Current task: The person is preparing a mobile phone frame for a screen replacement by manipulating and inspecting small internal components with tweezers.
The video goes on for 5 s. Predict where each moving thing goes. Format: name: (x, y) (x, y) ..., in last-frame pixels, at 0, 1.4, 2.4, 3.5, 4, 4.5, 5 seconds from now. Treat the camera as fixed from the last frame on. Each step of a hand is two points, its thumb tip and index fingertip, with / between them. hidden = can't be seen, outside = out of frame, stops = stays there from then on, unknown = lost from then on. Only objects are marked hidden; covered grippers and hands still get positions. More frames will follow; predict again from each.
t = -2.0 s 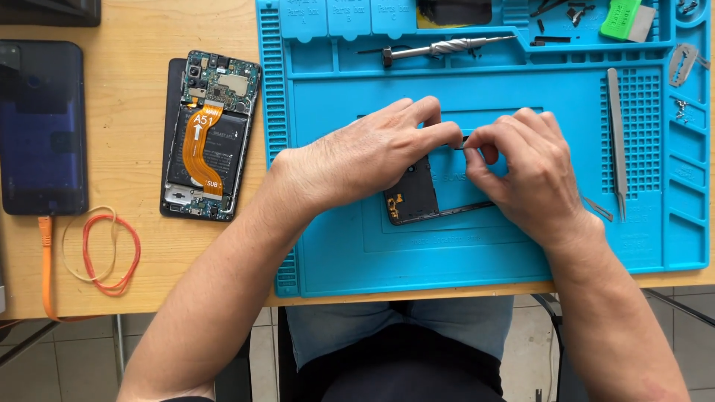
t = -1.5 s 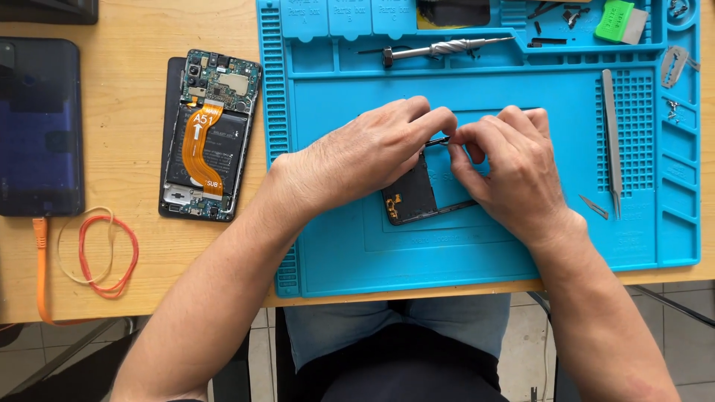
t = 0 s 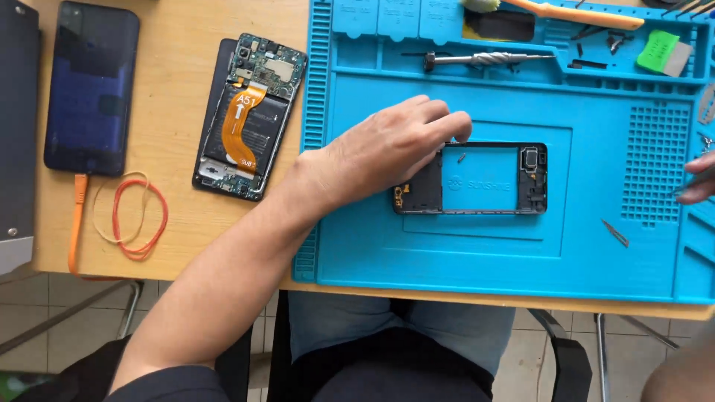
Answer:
black phone mid-frame: (470, 179) (475, 171) (475, 172) (481, 169) stops
long metal tweezers: hidden (577, 167) (564, 176) (579, 167) stops
tiny phone side button: (460, 159) (457, 138) hidden (461, 136) (462, 135) (463, 135) hidden
left hand: (433, 133)/(455, 139) (438, 142)/(455, 131) (435, 136)/(444, 146) (451, 133)/(453, 137) stops

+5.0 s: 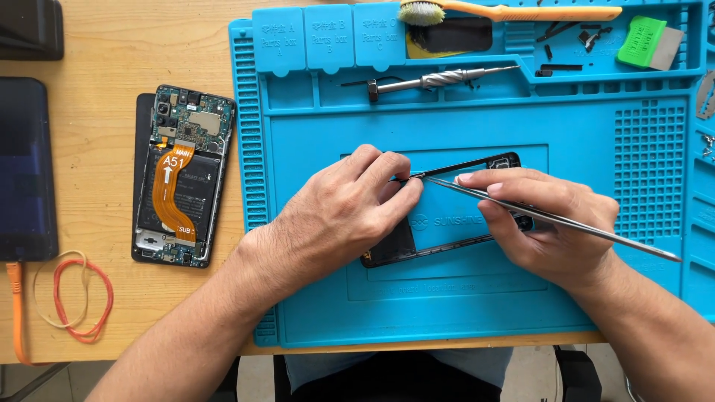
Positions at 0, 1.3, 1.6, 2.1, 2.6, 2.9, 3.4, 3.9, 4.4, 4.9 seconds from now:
black phone mid-frame: (442, 210) (445, 209) (445, 210) (448, 209) (441, 213) (437, 214) (433, 220) (433, 226) (449, 210) (453, 213)
long metal tweezers: (553, 219) (538, 229) (538, 228) (645, 160) (582, 112) stops
left hand: (401, 174)/(409, 180) (398, 175)/(405, 181) (394, 178)/(413, 174) (395, 177)/(413, 173) (389, 183)/(404, 164) (387, 181)/(398, 176) (402, 182)/(399, 179) (407, 177)/(406, 186) (414, 192)/(417, 187) (418, 192)/(427, 179)
right hand: (478, 207)/(489, 190) (470, 215)/(473, 204) (470, 214)/(473, 203) (584, 154)/(593, 122) (454, 169)/(447, 141) (435, 185)/(425, 180) (437, 186)/(426, 187) (438, 199)/(432, 184) (454, 180)/(468, 173) (461, 183)/(466, 172)

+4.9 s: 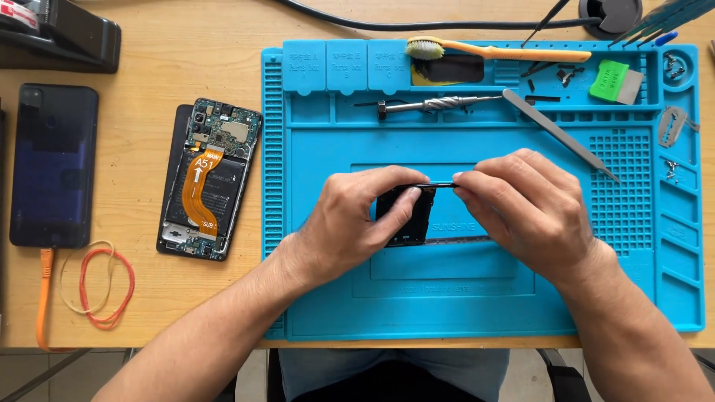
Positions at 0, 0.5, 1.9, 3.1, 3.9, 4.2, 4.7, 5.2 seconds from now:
left hand: (419, 193)/(428, 183) (422, 201)/(428, 189) (434, 203)/(438, 201) (419, 198)/(437, 193) (419, 193)/(431, 175) (422, 191)/(427, 177) (417, 188)/(422, 183) (416, 190)/(421, 191)
right hand: (456, 189)/(460, 179) (455, 192)/(458, 187) (457, 196)/(453, 161) (468, 180)/(460, 179) (463, 187)/(465, 181) stops

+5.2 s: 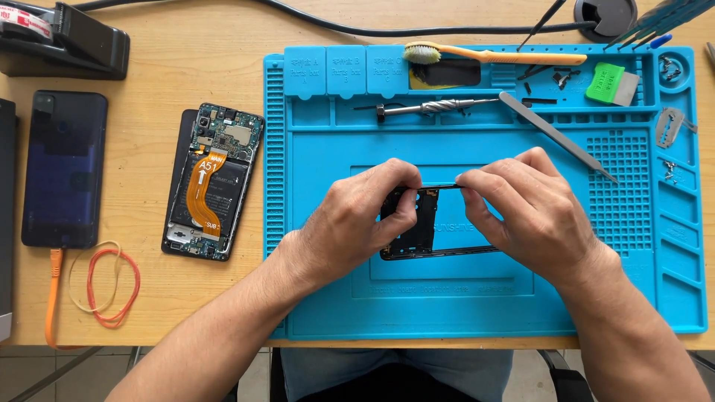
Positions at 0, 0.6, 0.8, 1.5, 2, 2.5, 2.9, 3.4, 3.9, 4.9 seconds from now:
black phone mid-frame: (454, 220) (453, 220) (447, 222) (452, 221) (454, 220) (453, 221) (455, 221) (455, 223) (455, 223) outside
left hand: (412, 191)/(416, 192) (411, 193)/(421, 183) (403, 191)/(413, 187) (415, 201)/(429, 183) (420, 202)/(432, 185) (422, 200)/(432, 184) (419, 201)/(432, 187) (383, 184)/(410, 164) (405, 277)/(414, 181) outside
right hand: (461, 187)/(463, 184) (458, 187)/(457, 185) (447, 191)/(445, 182) (448, 188)/(441, 176) (453, 186)/(441, 179) (455, 184)/(439, 178) (458, 183)/(444, 167) outside unknown

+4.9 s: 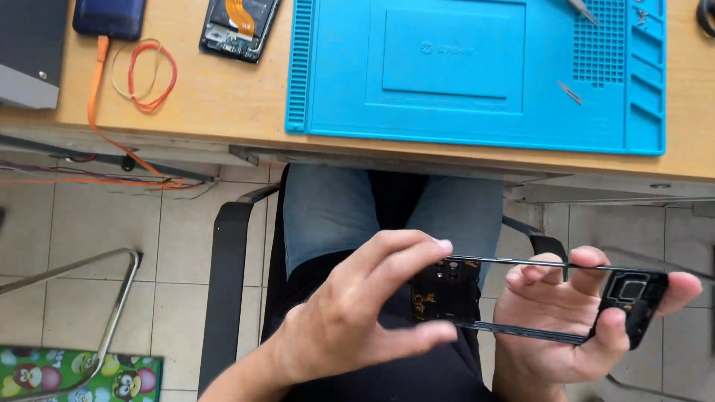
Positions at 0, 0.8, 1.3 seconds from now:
black phone mid-frame: (536, 299) (528, 330) (520, 326)
left hand: (450, 329)/(443, 251) (417, 287)/(420, 289) (423, 291)/(428, 282)
right hand: (606, 315)/(672, 287) (619, 343)/(668, 309) (602, 337)/(655, 303)

